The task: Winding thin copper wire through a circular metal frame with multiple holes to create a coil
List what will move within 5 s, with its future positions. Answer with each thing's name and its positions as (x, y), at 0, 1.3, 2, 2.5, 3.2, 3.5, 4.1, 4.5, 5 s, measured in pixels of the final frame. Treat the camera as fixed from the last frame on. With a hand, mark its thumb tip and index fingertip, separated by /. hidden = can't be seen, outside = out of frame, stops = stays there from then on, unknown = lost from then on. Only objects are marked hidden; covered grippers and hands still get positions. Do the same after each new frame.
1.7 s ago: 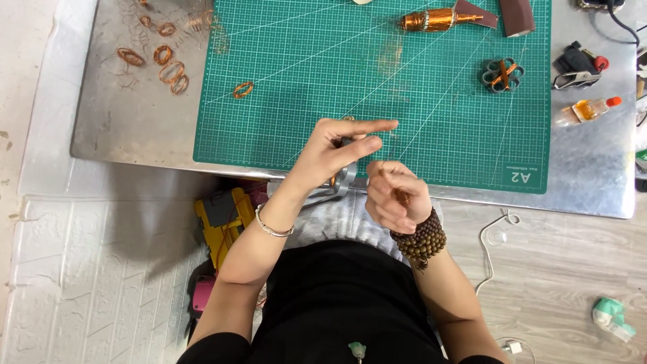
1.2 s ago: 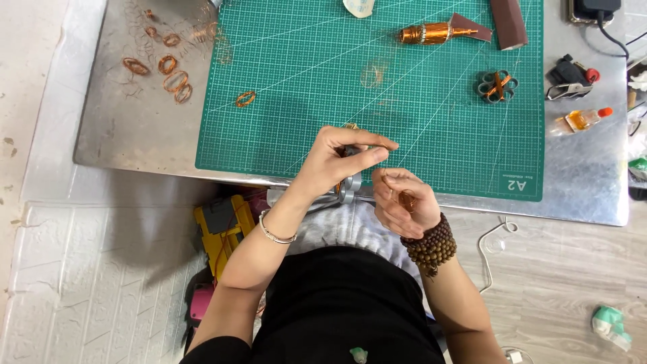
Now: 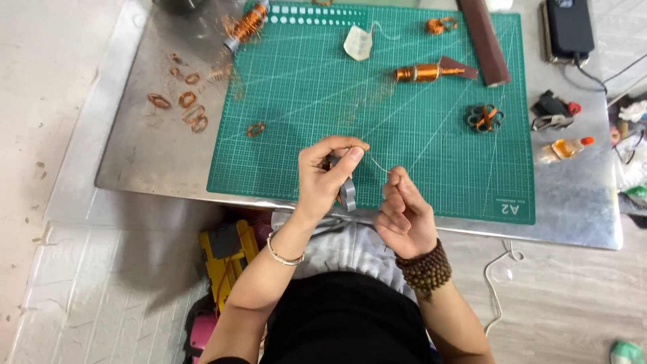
gray multi-ring frame with copper winding: (343, 184) (341, 181) (341, 186) (331, 191) (340, 190) (333, 184) (347, 180) (360, 151) (364, 177)
thin copper wire strand: (377, 164) (371, 168) (369, 152) (376, 158) (365, 173) (366, 171) (378, 173) (355, 181) (377, 191)
left hand: (364, 148)/(367, 144) (366, 162)/(372, 155) (358, 167)/(359, 167) (346, 175)/(346, 175) (361, 177)/(358, 176) (357, 166)/(349, 181) (347, 184)/(354, 160) (351, 136)/(346, 120) (366, 168)/(376, 156)
right hand: (399, 183)/(395, 179) (376, 181)/(367, 194) (394, 161)/(380, 158) (409, 150)/(397, 155) (374, 173)/(368, 152) (366, 173)/(364, 175) (383, 175)/(380, 175) (360, 184)/(353, 186) (387, 180)/(392, 192)

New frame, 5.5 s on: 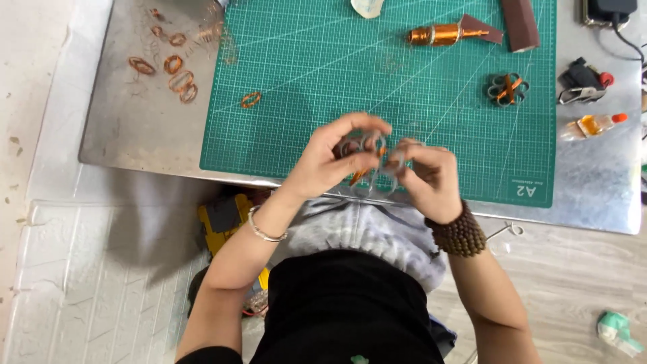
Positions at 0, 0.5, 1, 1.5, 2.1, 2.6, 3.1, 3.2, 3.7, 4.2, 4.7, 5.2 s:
gray multi-ring frame with copper winding: (368, 162) (370, 129) (377, 127) (380, 124) (379, 125) (367, 125) (374, 123) (374, 124) (369, 128) (373, 120) (373, 129) (364, 138)
thin copper wire strand: (394, 162) (368, 163) (378, 159) (394, 153) (398, 154) (403, 158) (400, 152) (401, 158) (390, 170) (396, 156) (402, 161) (395, 170)
left hand: (385, 168)/(393, 136) (363, 109)/(357, 99) (378, 134)/(373, 98) (381, 158)/(384, 150) (386, 142)/(385, 143) (376, 148)/(376, 145) (384, 144)/(381, 142) (382, 145)/(382, 142) (381, 154)/(385, 145) (384, 136)/(380, 135) (387, 143)/(382, 141) (382, 176)/(383, 152)
right hand: (385, 161)/(384, 171) (368, 165)/(364, 176) (385, 164)/(378, 165) (403, 154)/(396, 154) (403, 171)/(399, 171) (423, 170)/(416, 180) (412, 174)/(398, 180) (420, 165)/(405, 166) (405, 183)/(394, 181) (417, 177)/(397, 180) (415, 174)/(414, 173) (403, 172)/(398, 178)

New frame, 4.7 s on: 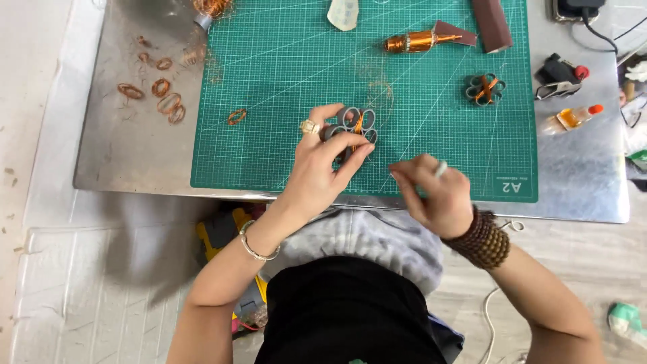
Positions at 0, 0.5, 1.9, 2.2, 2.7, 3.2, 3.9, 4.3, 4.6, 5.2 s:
gray multi-ring frame with copper winding: (353, 132) (345, 142) (342, 153) (339, 154) (338, 154) (338, 156) (349, 161) (345, 155) (343, 162) (334, 163)
thin copper wire strand: (384, 162) (380, 171) (377, 160) (373, 166) (365, 164) (365, 176) (374, 178) (372, 169) (368, 176) (381, 168)
left hand: (367, 145)/(362, 143) (367, 178)/(364, 155) (361, 170)/(363, 163) (357, 169)/(359, 162) (358, 167)/(360, 164) (357, 162)/(354, 163) (369, 176)/(365, 174) (365, 165)/(363, 165) (362, 167)/(362, 167) (354, 164)/(355, 162)
right hand: (399, 174)/(398, 173) (388, 172)/(384, 179) (384, 171)/(381, 164) (384, 174)/(379, 170) (379, 186)/(368, 172) (369, 186)/(369, 185) (377, 179)/(369, 197) (372, 178)/(381, 161) (373, 174)/(373, 184) (407, 161)/(399, 177)

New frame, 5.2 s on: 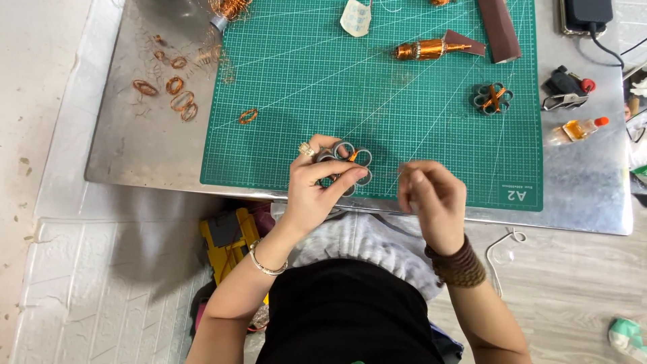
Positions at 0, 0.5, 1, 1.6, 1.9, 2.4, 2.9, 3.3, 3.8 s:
gray multi-ring frame with copper winding: (344, 167) (348, 166) (350, 168) (355, 170) (357, 172) (357, 170) (354, 165) (352, 167) (347, 169)
left hand: (363, 168)/(364, 167) (365, 167)/(365, 166) (379, 183)/(378, 181) (371, 170)/(371, 170) (374, 173)/(374, 172) (376, 174)/(377, 173) (374, 168)/(376, 170) (375, 167)/(374, 170) (366, 167)/(364, 170)
right hand: (414, 168)/(406, 184) (391, 177)/(398, 172) (387, 178)/(379, 164) (396, 187)/(398, 180) (385, 185)/(387, 174) (386, 180)/(387, 175) (390, 173)/(389, 172) (381, 180)/(384, 179) (401, 194)/(399, 195)

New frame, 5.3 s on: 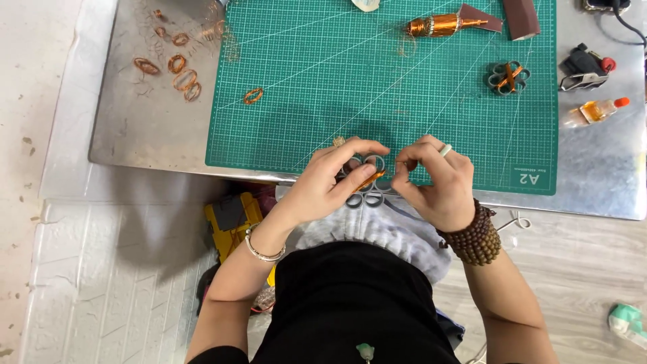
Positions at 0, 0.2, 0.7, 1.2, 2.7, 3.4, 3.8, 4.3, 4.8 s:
gray multi-ring frame with copper winding: (364, 180) (366, 186) (373, 180) (370, 123) (369, 177) (372, 162) stops
thin copper wire strand: (391, 181) (396, 180) (399, 159) (383, 176) (408, 180) (408, 175) (399, 166) (401, 164) (404, 171)
left hand: (372, 166)/(387, 149) (372, 170)/(387, 155) (367, 173)/(387, 144) (368, 135)/(361, 95) (380, 186)/(385, 184) (383, 170)/(389, 165) (381, 167)/(394, 166) (384, 167)/(394, 163) (385, 165)/(389, 159)
right hand: (402, 157)/(398, 164) (409, 156)/(407, 164) (411, 146)/(407, 150) (390, 169)/(388, 177) (419, 170)/(424, 166) (438, 178)/(465, 163) (395, 172)/(402, 164) (403, 168)/(406, 160) (420, 179)/(422, 183)

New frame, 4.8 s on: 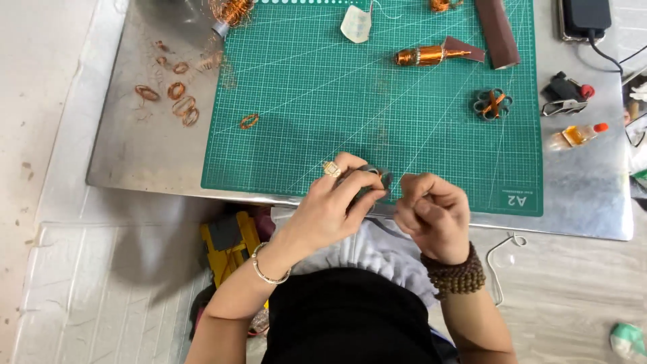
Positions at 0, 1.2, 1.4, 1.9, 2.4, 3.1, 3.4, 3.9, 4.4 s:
gray multi-ring frame with copper winding: (366, 182) (358, 207) (353, 206) (354, 221) (357, 160) (343, 186) (345, 198) (349, 219) (338, 205)
thin copper wire strand: (395, 192) (382, 197) (372, 202) (387, 215) (378, 187) (379, 193) (386, 191) (381, 209) (373, 199)
left hand: (376, 186)/(380, 181) (370, 206)/(378, 187) (367, 205)/(374, 182) (370, 221)/(379, 200) (347, 160)/(350, 123) (330, 167)/(343, 145) (333, 178)/(344, 155) (344, 184)/(355, 181) (348, 195)/(355, 194)
right hand: (411, 200)/(413, 203) (388, 198)/(380, 194) (376, 203)/(373, 199) (387, 202)/(393, 213) (383, 185)/(382, 190) (390, 187)/(386, 192) (395, 188)/(393, 189) (397, 204)/(395, 211) (388, 199)/(378, 196)

